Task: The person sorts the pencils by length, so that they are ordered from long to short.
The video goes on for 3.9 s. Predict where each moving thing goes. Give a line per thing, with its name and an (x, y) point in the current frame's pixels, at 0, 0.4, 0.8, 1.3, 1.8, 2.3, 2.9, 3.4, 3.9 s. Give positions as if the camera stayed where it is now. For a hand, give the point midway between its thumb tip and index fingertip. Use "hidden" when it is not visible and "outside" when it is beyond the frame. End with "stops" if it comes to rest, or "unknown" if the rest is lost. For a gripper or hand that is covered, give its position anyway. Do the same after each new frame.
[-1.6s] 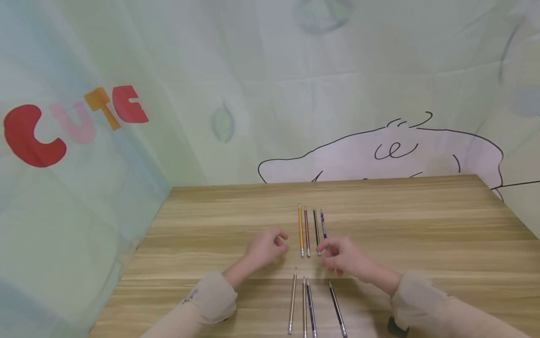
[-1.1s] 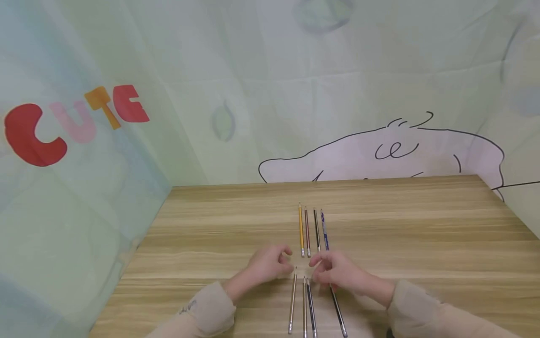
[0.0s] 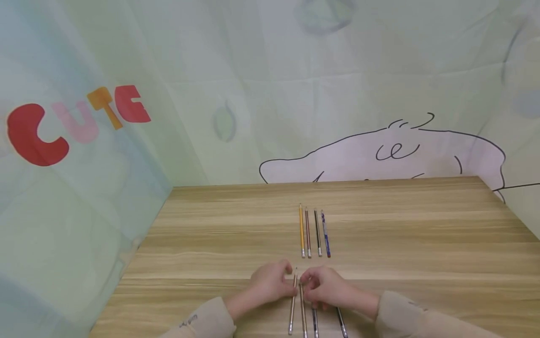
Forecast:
yellow pencil: (293, 302) (292, 302) (290, 303) (289, 304) (288, 303) (286, 303) (287, 298) (287, 287) (292, 271)
gold-brown pencil: (303, 308) (303, 308) (303, 309) (306, 308) (311, 308) (311, 308) (309, 305) (309, 295) (309, 279)
left hand: (284, 280) (283, 281) (282, 283) (283, 286) (283, 287) (280, 286) (280, 285) (281, 274) (284, 262)
right hand: (291, 288) (290, 289) (287, 290) (289, 290) (291, 288) (291, 289) (290, 290) (291, 279) (294, 265)

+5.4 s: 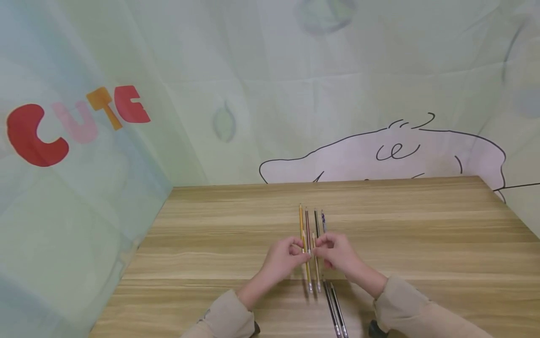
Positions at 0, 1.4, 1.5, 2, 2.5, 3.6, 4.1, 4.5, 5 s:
yellow pencil: (307, 262) (314, 254) (315, 252) (322, 241) (326, 234) (332, 234) stops
gold-brown pencil: (316, 263) (324, 257) (326, 256) (335, 247) (339, 238) (345, 237) stops
left hand: (297, 251) (304, 245) (306, 244) (312, 232) (316, 227) (322, 225) stops
right hand: (303, 248) (311, 244) (312, 242) (321, 235) (326, 226) (332, 224) stops

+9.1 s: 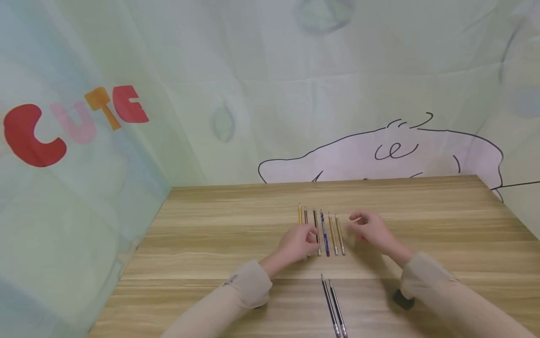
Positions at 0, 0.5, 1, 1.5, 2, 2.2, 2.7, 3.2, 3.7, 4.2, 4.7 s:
dark blue striped pencil: (330, 305) (330, 305) (330, 305) (330, 305) (330, 307) (330, 307) (322, 305) stops
left hand: (308, 238) (308, 255) (313, 273) (315, 285) (317, 289) (317, 290) (314, 289) stops
right hand: (337, 222) (334, 235) (326, 255) (321, 271) (319, 281) (319, 283) (319, 286) (320, 288) stops

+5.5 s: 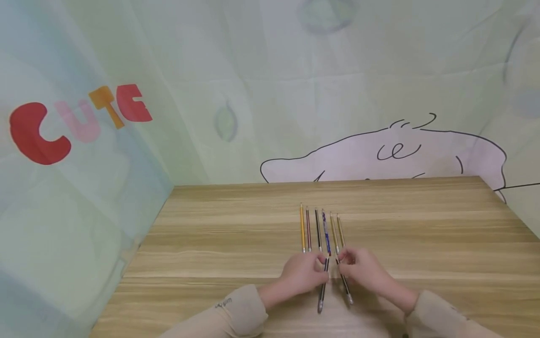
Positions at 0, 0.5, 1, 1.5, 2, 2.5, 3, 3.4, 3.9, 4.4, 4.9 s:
dark blue striped pencil: (324, 283) (327, 275) (329, 275) (330, 275) (330, 275) (330, 275) (334, 269) (339, 258) (344, 239) (345, 231) (347, 231)
black striped pencil: (343, 279) (340, 275) (338, 277) (337, 276) (337, 276) (339, 277) (343, 272) (349, 262) (355, 247) (357, 238) (360, 236)
left hand: (317, 269) (318, 263) (319, 261) (320, 261) (320, 261) (321, 261) (323, 256) (328, 245) (332, 229) (333, 220) (334, 220)
right hand: (327, 264) (325, 259) (323, 260) (323, 261) (323, 261) (324, 261) (328, 256) (334, 249) (341, 232) (344, 227) (347, 223)

